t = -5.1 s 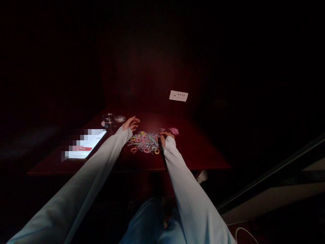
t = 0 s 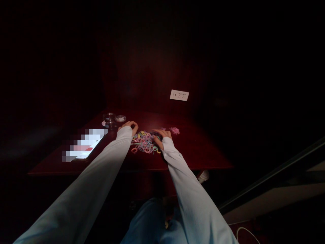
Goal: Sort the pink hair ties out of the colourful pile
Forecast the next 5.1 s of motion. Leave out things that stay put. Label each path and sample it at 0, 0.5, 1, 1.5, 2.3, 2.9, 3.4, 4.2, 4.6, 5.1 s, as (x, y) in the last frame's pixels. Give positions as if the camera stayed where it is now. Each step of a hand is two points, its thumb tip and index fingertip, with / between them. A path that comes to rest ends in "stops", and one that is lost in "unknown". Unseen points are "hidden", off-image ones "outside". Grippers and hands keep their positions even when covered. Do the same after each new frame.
left hand: (136, 126)/(137, 128) (135, 124)/(136, 126) (136, 125)/(137, 127) (139, 128)/(140, 128) (141, 122)/(141, 123) (138, 130)/(142, 129) (141, 127)/(144, 127) unknown
right hand: (153, 136)/(152, 130) (148, 141)/(146, 138) (156, 134)/(154, 133) (158, 131)/(158, 132) (153, 137)/(149, 134) (159, 135)/(157, 135) (156, 134)/(149, 133) (137, 150)/(134, 146) (139, 144)/(137, 140) (143, 141)/(138, 137)

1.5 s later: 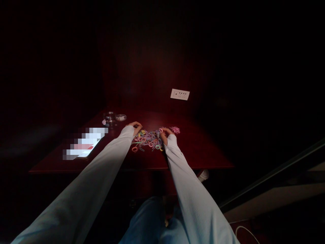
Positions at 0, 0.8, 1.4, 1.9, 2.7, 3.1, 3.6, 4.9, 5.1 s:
right hand: (159, 130)/(158, 131) (154, 136)/(150, 133) (159, 134)/(157, 134) (156, 133)/(150, 132) (137, 149)/(134, 145) (140, 143)/(138, 138) (144, 140)/(139, 136) (140, 143)/(140, 140) (140, 142)/(141, 142)

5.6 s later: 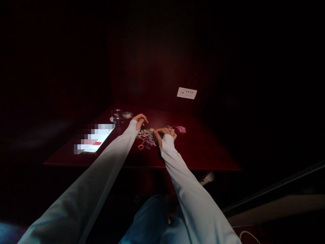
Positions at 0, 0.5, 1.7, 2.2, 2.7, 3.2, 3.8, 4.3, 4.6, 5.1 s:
pile of colourful hair ties and clips: (151, 138) (157, 140) stops
small pink hair tie: hidden (159, 128) hidden (160, 131) (160, 131) (160, 131) (161, 131) (161, 131) (161, 131) (171, 128)
left hand: (144, 120)/(145, 121) (158, 131)/(156, 132) stops
right hand: (154, 131)/(154, 133) (160, 126)/(159, 127) unknown

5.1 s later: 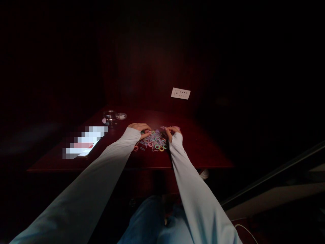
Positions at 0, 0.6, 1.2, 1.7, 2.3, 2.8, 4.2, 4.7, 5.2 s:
left hand: (150, 131)/(149, 131) (148, 131)/(149, 131) (149, 131)/(149, 132) (148, 131)/(148, 132) (148, 131)/(147, 133) (149, 132)/(147, 133) (149, 132)/(147, 133) (148, 131)/(147, 133) (136, 121)/(134, 128)
right hand: (164, 127)/(164, 130) (165, 126)/(166, 128) (170, 125)/(170, 127) (174, 129)/(170, 130) (170, 131)/(167, 129) (177, 131)/(174, 131) (181, 124)/(179, 126) unknown

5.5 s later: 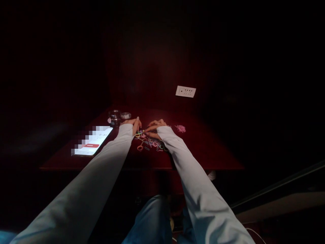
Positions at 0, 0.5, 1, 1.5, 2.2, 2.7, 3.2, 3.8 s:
left hand: (139, 117)/(140, 127) (145, 126)/(146, 129) (148, 136)/(155, 131) (148, 127)/(150, 128) (152, 135)/(155, 133) (150, 135)/(152, 133) (155, 140)/(159, 137) (152, 134)/(149, 137)
right hand: (146, 133)/(144, 131) (159, 130)/(156, 129) (160, 138)/(158, 132) (157, 135)/(157, 132) (160, 134)/(158, 132) (164, 129)/(161, 130) (158, 130)/(154, 130) (167, 143)/(165, 140)

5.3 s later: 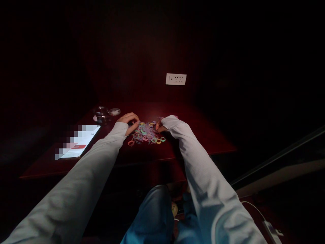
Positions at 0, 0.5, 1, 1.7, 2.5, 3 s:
right hand: (159, 132)/(157, 131) (154, 127)/(151, 126) (153, 134)/(154, 132) (145, 121)/(147, 122) (147, 124)/(147, 124) (143, 121)/(143, 120)

